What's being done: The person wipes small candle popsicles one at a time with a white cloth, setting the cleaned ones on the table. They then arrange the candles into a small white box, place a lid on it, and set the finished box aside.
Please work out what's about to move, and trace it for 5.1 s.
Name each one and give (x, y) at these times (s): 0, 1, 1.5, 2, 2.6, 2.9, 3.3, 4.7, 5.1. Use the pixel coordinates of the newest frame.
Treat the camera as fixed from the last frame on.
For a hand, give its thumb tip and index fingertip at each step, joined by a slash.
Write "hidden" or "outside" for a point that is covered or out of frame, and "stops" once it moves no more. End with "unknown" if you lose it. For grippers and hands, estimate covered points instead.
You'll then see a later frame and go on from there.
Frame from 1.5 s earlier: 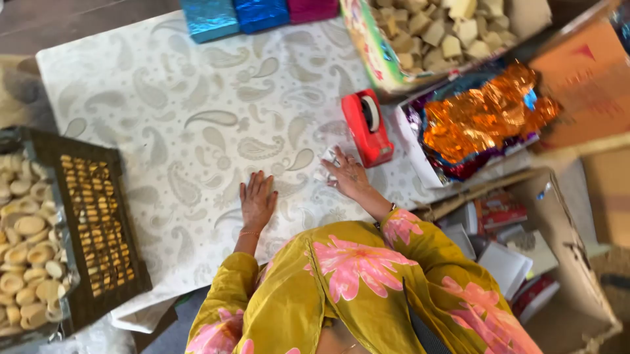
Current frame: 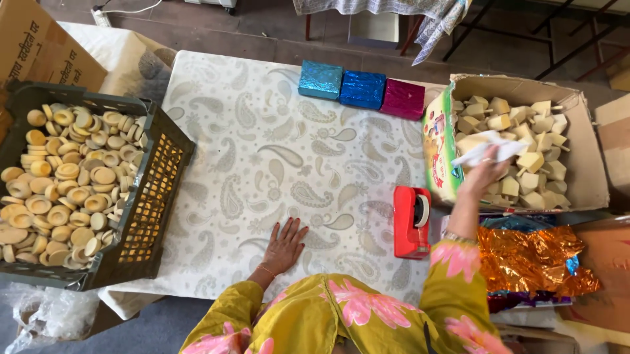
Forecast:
white cloth: (492, 151) (296, 228) (329, 221) (318, 224) (293, 226) (305, 228) (326, 222) (313, 214) (313, 210)
cream candle popsicle: (471, 144) (361, 199) (310, 224) (310, 223) (309, 222) (308, 222) (308, 222) hidden hidden
left hand: (303, 246)/(306, 227) (302, 214)/(311, 215) (299, 221)/(306, 217) (305, 229)/(311, 233) (302, 232)/(304, 241) (302, 234)/(303, 245) (298, 229)/(301, 237) (303, 231)/(306, 238) (301, 226)/(300, 229)
right hand: (490, 147)/(500, 144) (293, 227)/(295, 216) (339, 211)/(329, 210) (330, 205)/(316, 216) (304, 215)/(303, 214) (307, 211)/(307, 216) (339, 204)/(326, 210) (315, 195)/(308, 206) (320, 197)/(313, 200)

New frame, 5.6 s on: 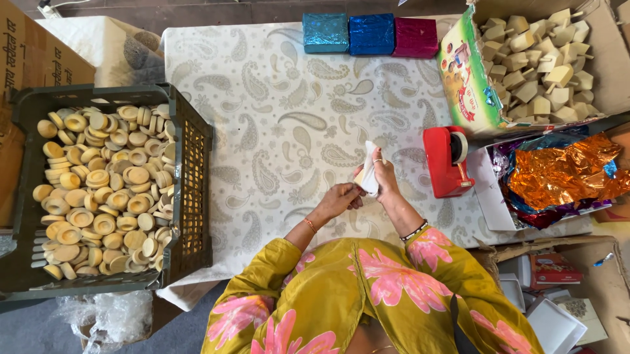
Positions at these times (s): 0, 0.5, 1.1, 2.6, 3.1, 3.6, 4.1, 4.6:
white cloth: (369, 169) (376, 162) (374, 171) hidden (523, 117) (378, 180) (352, 176) (369, 166)
cream candle popsicle: hidden (346, 164) (367, 177) (344, 173) stops
cream candle popsicle: hidden hidden hidden hidden (541, 82) (348, 161) hidden hidden
left hand: (357, 190)/(361, 196) (345, 177)/(348, 181) (360, 189)/(359, 190) (327, 175)/(325, 175) (330, 145)/(333, 134) (340, 168)/(348, 163) (352, 177)/(362, 176) (359, 183)/(361, 172)
right hand: (381, 147)/(363, 163) (393, 144)/(376, 149) (387, 146)/(371, 155) (554, 114)/(572, 108) (535, 95)/(541, 90) (371, 170)/(373, 159) (348, 163)/(351, 159) (378, 146)/(366, 152)

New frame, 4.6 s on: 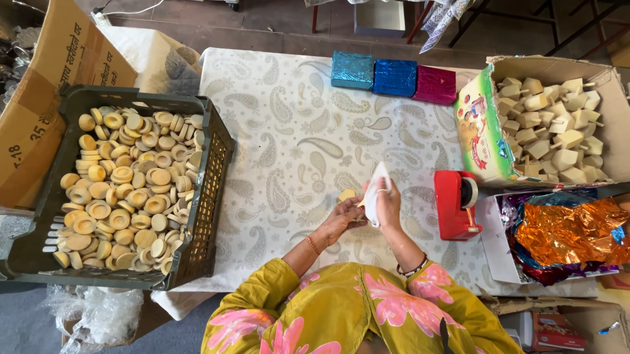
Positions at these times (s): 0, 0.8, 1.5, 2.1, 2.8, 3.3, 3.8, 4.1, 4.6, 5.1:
white cloth: (375, 195) (364, 193) (368, 194) (361, 195) (359, 204) (372, 199) (359, 208) (368, 198) (387, 194) (376, 202)
cream candle popsicle: hidden (356, 190) (354, 195) (352, 194) (350, 195) (347, 190) (318, 169) (350, 207) (352, 209) (354, 212)
left hand: (363, 210)/(366, 200) (356, 203)/(353, 183) (361, 205)/(357, 189) (354, 198)/(349, 195) (354, 201)/(348, 190) (347, 195)/(347, 187) (312, 169)/(320, 167) (349, 191)/(354, 191) (357, 214)/(355, 196) (361, 206)/(358, 193)
right hand: (386, 177)/(373, 181) (372, 190)/(366, 184) (366, 191)/(366, 192) (361, 194)/(361, 189) (359, 192)/(351, 193) (384, 188)/(373, 187) (368, 193)/(354, 195) (370, 189)/(366, 181) (383, 188)/(378, 185) (382, 187)/(370, 192)

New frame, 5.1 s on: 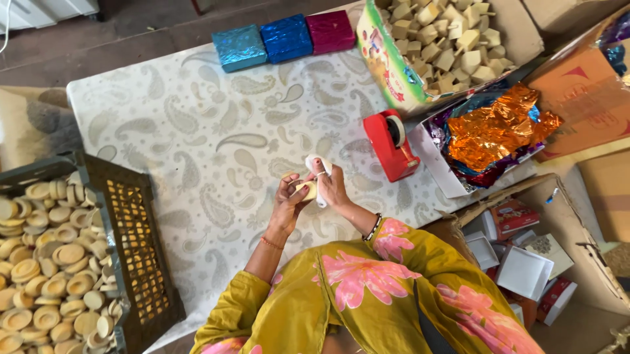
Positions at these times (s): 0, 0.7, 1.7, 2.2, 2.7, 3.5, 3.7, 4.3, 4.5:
white cloth: (317, 177) (441, 71) (455, 62) (370, 153) (315, 216) (297, 207) (307, 203) (293, 210) (304, 203)
cream candle popsicle: (308, 190) (298, 202) (305, 214) (305, 214) hidden hidden hidden hidden hidden
left hand: (304, 188)/(297, 176) (304, 199)/(295, 187) (283, 201)/(267, 191) (302, 198)/(296, 185) (304, 209)/(307, 208) (294, 205)/(300, 201) (300, 207)/(301, 197) (299, 206)/(304, 202) (296, 204)/(297, 195)
right hand: (315, 161)/(309, 169) (442, 79)/(449, 73) (453, 60)/(462, 61) (364, 157)/(363, 145) (314, 224)/(306, 208) (297, 208)/(298, 197) (305, 187)/(300, 192) (291, 213)/(296, 204) (298, 190)/(298, 191)

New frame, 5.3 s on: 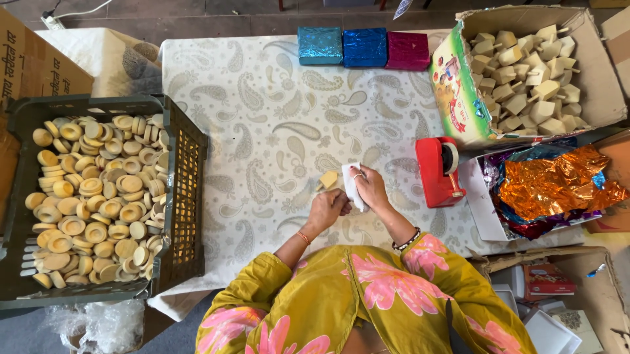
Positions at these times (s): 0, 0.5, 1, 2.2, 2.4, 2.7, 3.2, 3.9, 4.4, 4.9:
white cloth: (353, 185) (345, 187) (357, 184) (355, 194) (358, 190) (360, 186) (365, 199) (362, 190) (362, 190) (366, 195)
cream candle popsicle: hidden hidden (343, 184) hidden hidden (345, 191) (325, 179) stops
left hand: (345, 195)/(347, 202) (340, 196)/(348, 200) (341, 196)/(337, 197) (344, 196)/(341, 208) (344, 194)/(347, 214) (341, 198)/(343, 207) (313, 188)/(314, 191) (201, 152)/(197, 148) (164, 170)/(159, 160) (180, 147)/(172, 139)
right hand: (353, 170)/(350, 172) (345, 183)/(351, 177) (358, 173)/(355, 172) (354, 181)/(354, 182) (359, 177)/(359, 176) (362, 174)/(360, 174) (362, 189)/(368, 183) (367, 211)/(357, 196) (365, 212)/(355, 197) (369, 213)/(363, 198)

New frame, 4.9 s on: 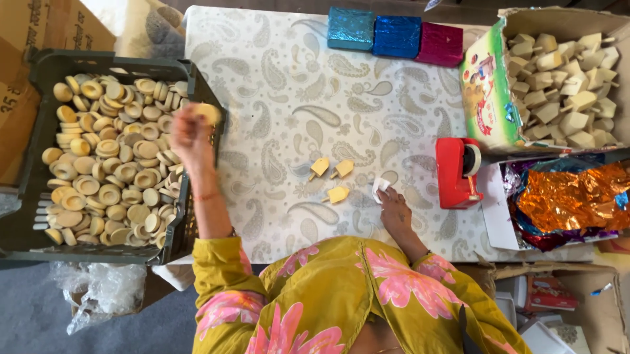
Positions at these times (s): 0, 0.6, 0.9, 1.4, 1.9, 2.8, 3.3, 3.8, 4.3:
white cloth: (381, 188) (352, 182) (349, 164) (361, 189) (365, 197) (375, 197) (373, 195) (359, 192) (356, 188)
round cream candle disc: (207, 114) (345, 162) (344, 163) (350, 167) (350, 179) (324, 188) (324, 188) (324, 188) hidden
round cream candle disc: hidden hidden hidden hidden hidden hidden hidden (336, 167) (353, 168)
left hand: (205, 114)/(198, 104) (335, 167)/(344, 161) (340, 169)/(343, 158) (349, 176)/(353, 160) (348, 187)/(352, 172) (209, 114)/(211, 101) (189, 116)/(183, 117) (329, 169)/(332, 161) (345, 175)/(348, 169)
right hand: (382, 206)/(378, 190) (355, 180)/(351, 168) (358, 182)/(351, 169) (358, 180)/(350, 173) (361, 186)/(353, 182) (374, 187)/(370, 183) (374, 186)/(367, 183) (358, 181)/(352, 178) (357, 187)/(355, 177)

